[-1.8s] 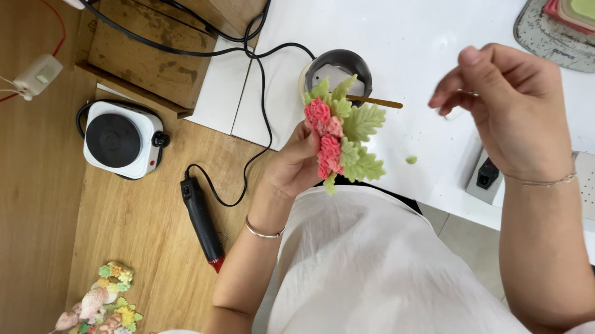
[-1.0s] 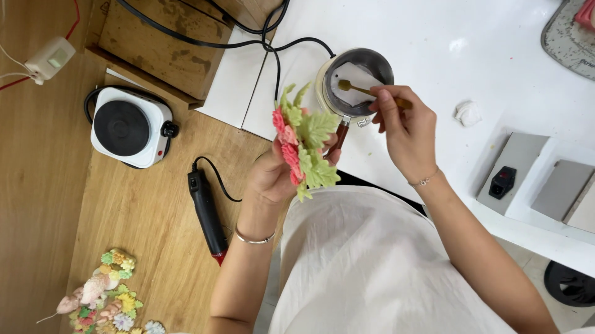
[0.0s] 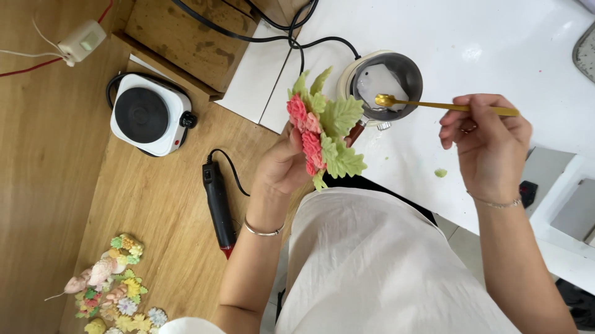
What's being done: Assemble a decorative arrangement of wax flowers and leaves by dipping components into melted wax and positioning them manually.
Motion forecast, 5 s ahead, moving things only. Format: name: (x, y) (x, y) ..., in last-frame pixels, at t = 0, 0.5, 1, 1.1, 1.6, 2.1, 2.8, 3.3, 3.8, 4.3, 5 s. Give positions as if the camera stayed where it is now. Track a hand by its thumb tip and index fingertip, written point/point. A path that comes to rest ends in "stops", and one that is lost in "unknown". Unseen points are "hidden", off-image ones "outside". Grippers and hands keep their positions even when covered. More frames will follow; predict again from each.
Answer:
wax bouquet of pink roses and green leaves: (321, 129) (328, 135) (336, 138) (335, 138) (336, 139) (341, 138) (349, 139) (364, 164) (362, 184) (362, 199) (366, 210)
long gold spoon: (446, 106) (477, 157) (482, 178) (479, 187) (476, 189) (473, 183) (408, 110) (411, 90) stops
left hand: (295, 132)/(322, 103) (300, 134)/(336, 103) (305, 137)/(344, 110) (306, 135)/(345, 109) (307, 138)/(346, 113) (317, 141)/(353, 102) (332, 151)/(349, 118) (352, 193)/(366, 141) (351, 215)/(365, 175) (360, 216)/(373, 190) (363, 210)/(380, 196)
right hand: (475, 98)/(455, 106) (589, 161)/(529, 174) (557, 190)/(505, 176) (549, 205)/(500, 185) (529, 206)/(491, 187) (539, 211)/(504, 193) (415, 123)/(427, 108) (415, 206)/(417, 165) (419, 226)/(433, 198) (417, 240)/(434, 213) (429, 267)/(443, 224)

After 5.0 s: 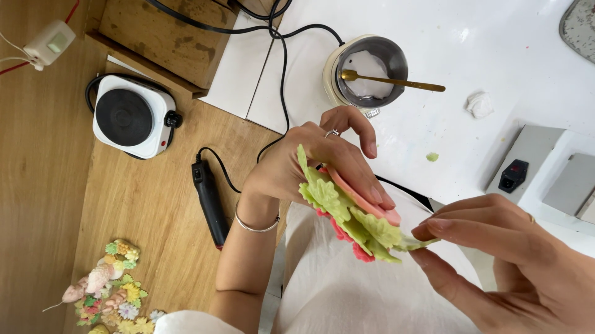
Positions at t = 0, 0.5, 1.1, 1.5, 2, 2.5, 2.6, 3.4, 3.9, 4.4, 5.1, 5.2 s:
wax bouquet of pink roses and green leaves: (354, 212) (343, 194) (345, 200) (306, 199) (306, 188) (316, 140) (320, 144) (328, 130) (327, 133) (326, 140) (331, 128) (326, 119)
long gold spoon: (393, 82) (393, 82) (391, 80) (402, 90) (410, 85) (427, 86) (441, 87) (456, 153) (442, 182) (439, 200) (424, 84) (402, 86)
left hand: (348, 216)/(367, 198) (337, 211)/(358, 186) (347, 208)/(361, 187) (303, 204)/(320, 182) (299, 198)/(313, 166) (319, 172)/(313, 117) (320, 177)/(318, 122) (322, 150)/(325, 117) (322, 155)/(323, 118) (320, 164)/(325, 120) (317, 145)/(318, 122) (317, 130)/(317, 111)
right hand: (425, 264)/(435, 219) (470, 158)/(484, 131) (402, 82)/(409, 80) (410, 87)/(402, 87) (419, 82)/(414, 83) (458, 79)/(442, 84) (472, 79)/(454, 85) (569, 176)/(507, 178) (522, 201)/(480, 191) (504, 233)/(475, 214) (452, 70)/(438, 80) (419, 73)/(410, 81)

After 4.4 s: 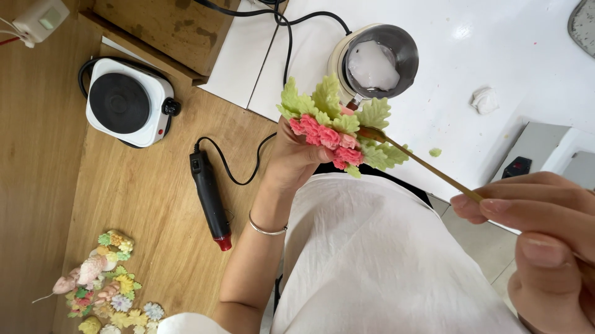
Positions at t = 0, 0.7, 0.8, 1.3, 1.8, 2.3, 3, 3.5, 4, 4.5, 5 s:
wax bouquet of pink roses and green leaves: (337, 128) (341, 115) (337, 106) (365, 63) (526, 79) outside (558, 197) (572, 190) (589, 189) (588, 200) (583, 197)
long gold spoon: (460, 187) (438, 73) (414, 75) (404, 73) stops
left hand: (330, 152)/(336, 107) (327, 133)/(327, 110) (327, 117)/(327, 98) (366, 69)/(362, 64) (537, 67)/(507, 65) (589, 118)/(580, 122) (584, 202)/(556, 173) outside/(570, 162) outside/(594, 159) outside outside/(592, 178)
right hand: (531, 221)/(497, 203) (468, 58)/(452, 70) (432, 62)/(423, 70) (467, 88)/(481, 73) (589, 99)/(561, 79) outside outside/(587, 207) outside outside outside outside

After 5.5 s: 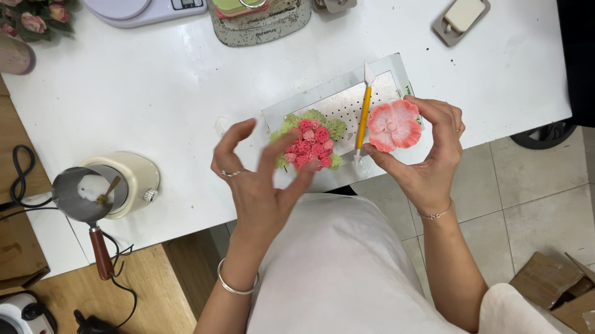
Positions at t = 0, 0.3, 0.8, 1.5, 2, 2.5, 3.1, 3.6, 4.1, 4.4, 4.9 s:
large pink and white wax flower: (394, 125) (384, 128) (389, 123) (347, 116) stops
left hand: (317, 162)/(284, 130) (385, 178)/(365, 124) (345, 159)/(324, 117) (161, 147)/(215, 97) outside/(27, 206) outside outside outside outside outside/(10, 172) (54, 255)/(35, 252)
right hand: (364, 146)/(406, 105) (363, 148)/(397, 104) (363, 146)/(399, 102) (371, 130)/(405, 93) (156, 213)/(159, 210) (51, 249)/(55, 244) (54, 219)/(57, 221) (53, 215)/(62, 208) (67, 221)/(59, 215) (74, 223)/(76, 217) (144, 237)/(119, 224)

